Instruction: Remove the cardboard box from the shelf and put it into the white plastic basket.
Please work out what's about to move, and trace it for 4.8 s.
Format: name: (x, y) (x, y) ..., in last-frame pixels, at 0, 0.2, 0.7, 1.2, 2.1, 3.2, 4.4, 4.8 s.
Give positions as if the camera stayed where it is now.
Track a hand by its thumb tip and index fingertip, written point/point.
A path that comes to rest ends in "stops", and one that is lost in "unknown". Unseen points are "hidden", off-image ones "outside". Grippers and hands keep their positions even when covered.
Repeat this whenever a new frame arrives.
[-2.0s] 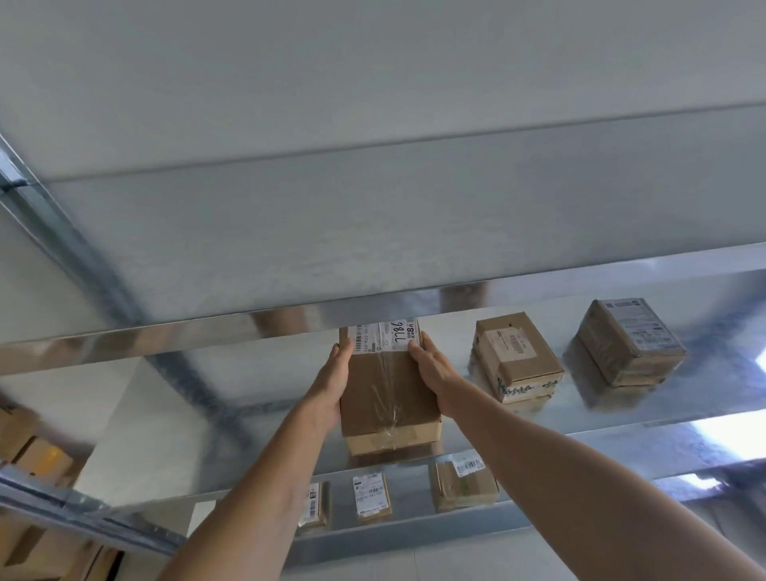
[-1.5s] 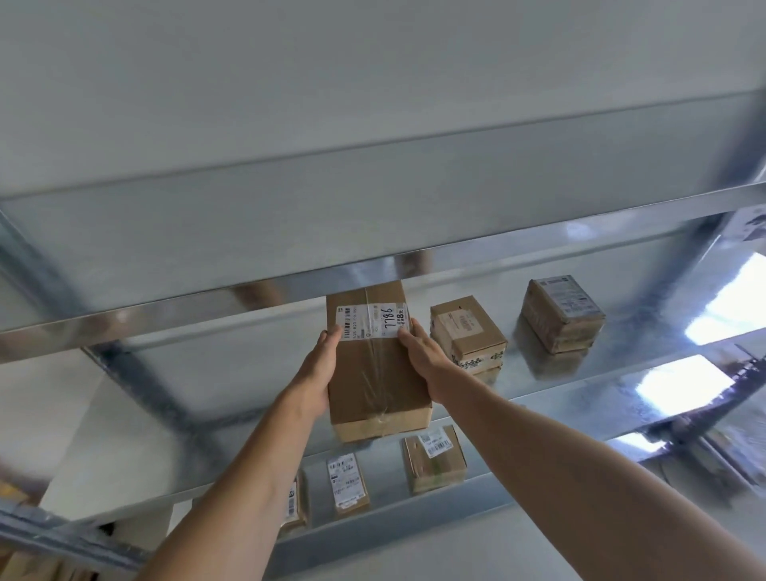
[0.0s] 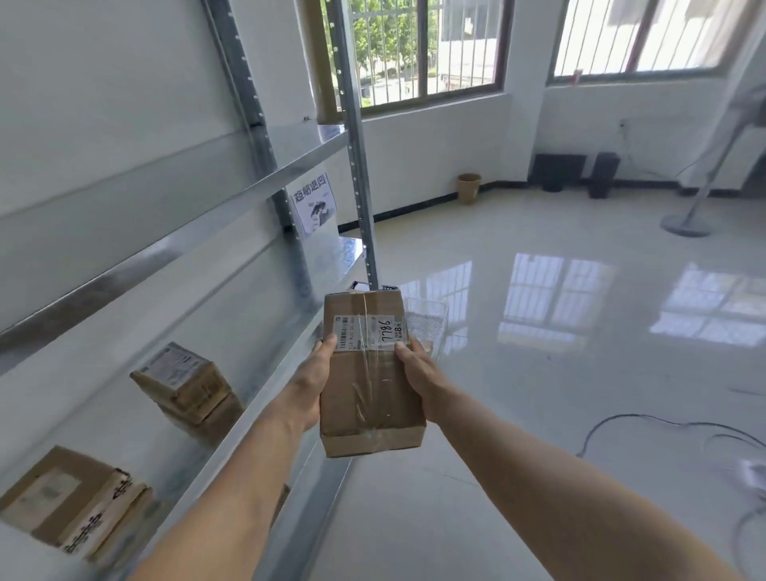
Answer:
large taped cardboard box marked 7786: (370, 373) (401, 348) (466, 296) (486, 258) (467, 210) (417, 218) (412, 306) (417, 316)
left hand: (334, 335)/(352, 340) (372, 312)/(386, 322) (448, 266)/(453, 278) (469, 229)/(460, 248) (453, 190)/(447, 209) (401, 216)/(408, 220) (402, 308)/(405, 314) (407, 311)/(410, 328)
right hand: (398, 343)/(392, 336) (430, 326)/(420, 320) (493, 281)/(486, 278) (508, 244)/(500, 242) (479, 199)/(473, 200) (418, 213)/(412, 215) (412, 301)/(406, 301) (416, 311)/(411, 312)

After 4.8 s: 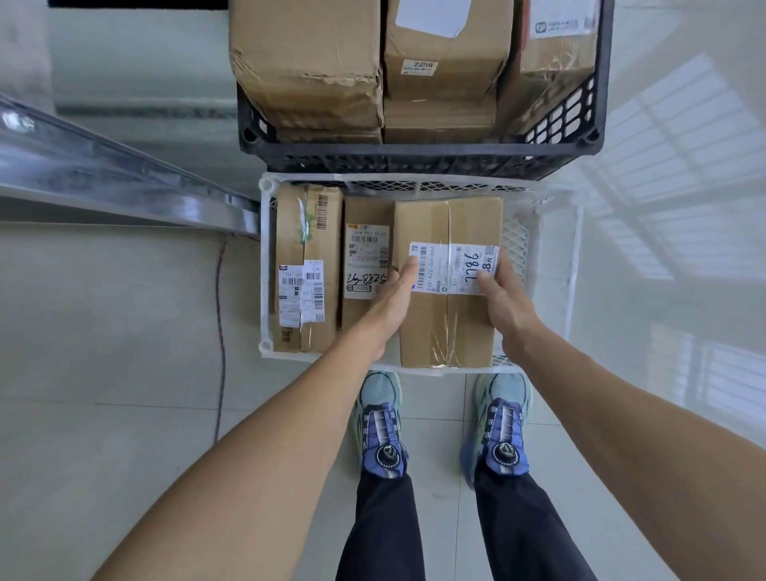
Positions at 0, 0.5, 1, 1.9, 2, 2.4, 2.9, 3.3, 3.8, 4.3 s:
large taped cardboard box marked 7786: (448, 283) (437, 270) (438, 270) (443, 286) (443, 286) (443, 286) (443, 286) hidden hidden hidden
left hand: (423, 248)/(407, 262) (423, 253)/(391, 245) (425, 267)/(402, 257) unknown
right hand: (481, 272)/(484, 247) (467, 279)/(468, 243) (458, 284)/(478, 258) unknown

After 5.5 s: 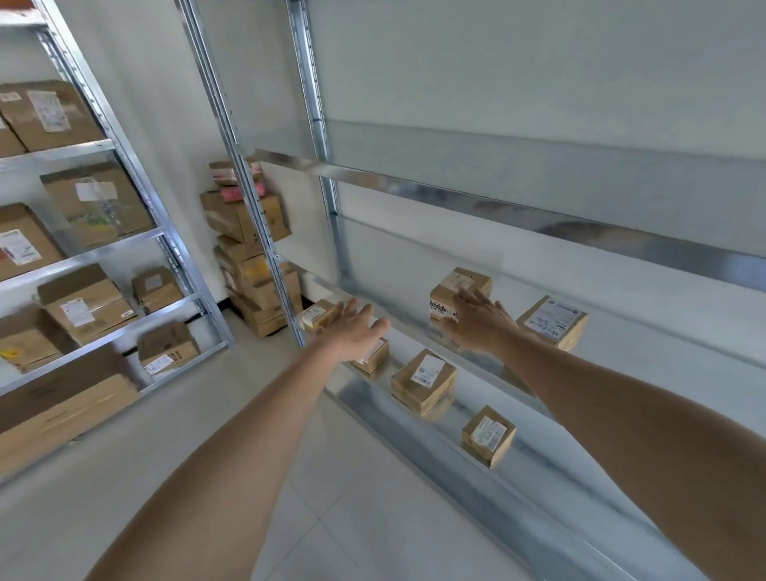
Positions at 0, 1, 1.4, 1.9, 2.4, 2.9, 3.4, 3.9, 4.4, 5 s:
small cardboard box with beige label and printed tape: (460, 296) (460, 296) (460, 296) (462, 290) (486, 271) (549, 324) (672, 507) outside outside hidden
left hand: (386, 316)/(367, 303) (445, 263)/(434, 262) (454, 259)/(452, 276) (460, 262)/(461, 275) (486, 240)/(495, 256) (544, 285)/(552, 314) (683, 451)/(688, 504) outside outside unknown
right hand: (444, 315)/(452, 291) (474, 277)/(480, 279) (472, 271)/(471, 284) (476, 267)/(473, 279) (506, 246)/(503, 254) (574, 309)/(577, 323) (735, 518)/(741, 523) outside outside unknown

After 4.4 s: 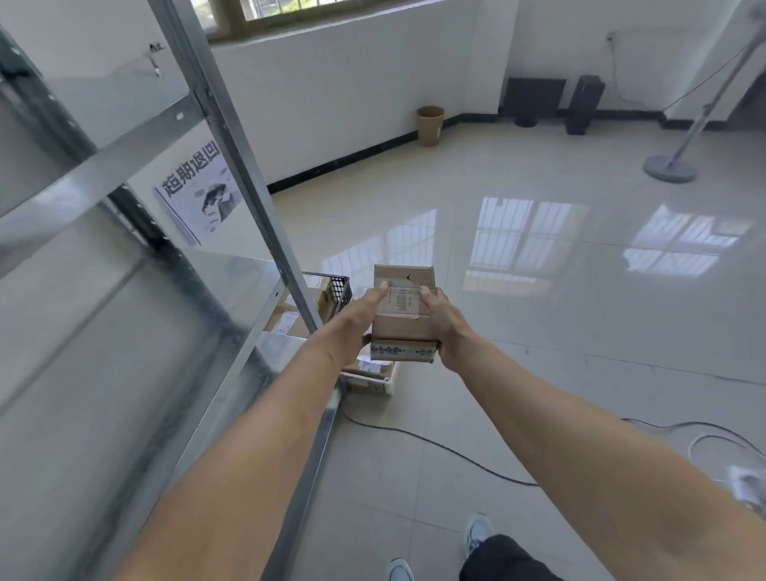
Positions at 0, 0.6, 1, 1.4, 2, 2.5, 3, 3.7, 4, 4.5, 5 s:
small cardboard box with beige label and printed tape: (403, 313) (456, 223) (445, 198) (405, 177) (366, 184) (361, 228) (373, 280) (366, 297) stops
left hand: (389, 284)/(404, 298) (446, 199)/(453, 215) (429, 184)/(439, 195) (390, 164)/(400, 173) (348, 182)/(362, 181) (349, 230)/(359, 226) (362, 281)/(369, 284) (357, 293)/(362, 305) (357, 292)/(360, 306) (361, 295)/(363, 309) (362, 296)/(366, 304)
right hand: (421, 288)/(416, 292) (467, 204)/(458, 213) (452, 180)/(445, 189) (408, 166)/(403, 170) (371, 186)/(362, 185) (367, 227)/(356, 228) (379, 276)/(369, 276) (373, 295)/(372, 292) stops

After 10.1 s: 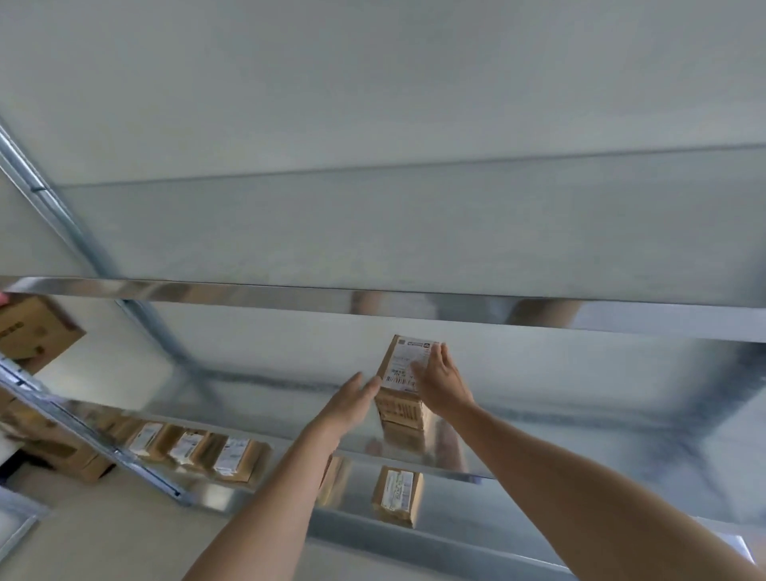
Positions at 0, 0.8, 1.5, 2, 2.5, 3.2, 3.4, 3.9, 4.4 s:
small cardboard box with large white label: (406, 379) (410, 376) (510, 443) outside outside outside outside outside outside
left hand: (379, 370)/(363, 368) (397, 349)/(416, 364) (504, 422)/(519, 436) outside outside unknown
right hand: (413, 360)/(425, 351) (422, 349)/(420, 360) (529, 421)/(532, 425) outside outside unknown

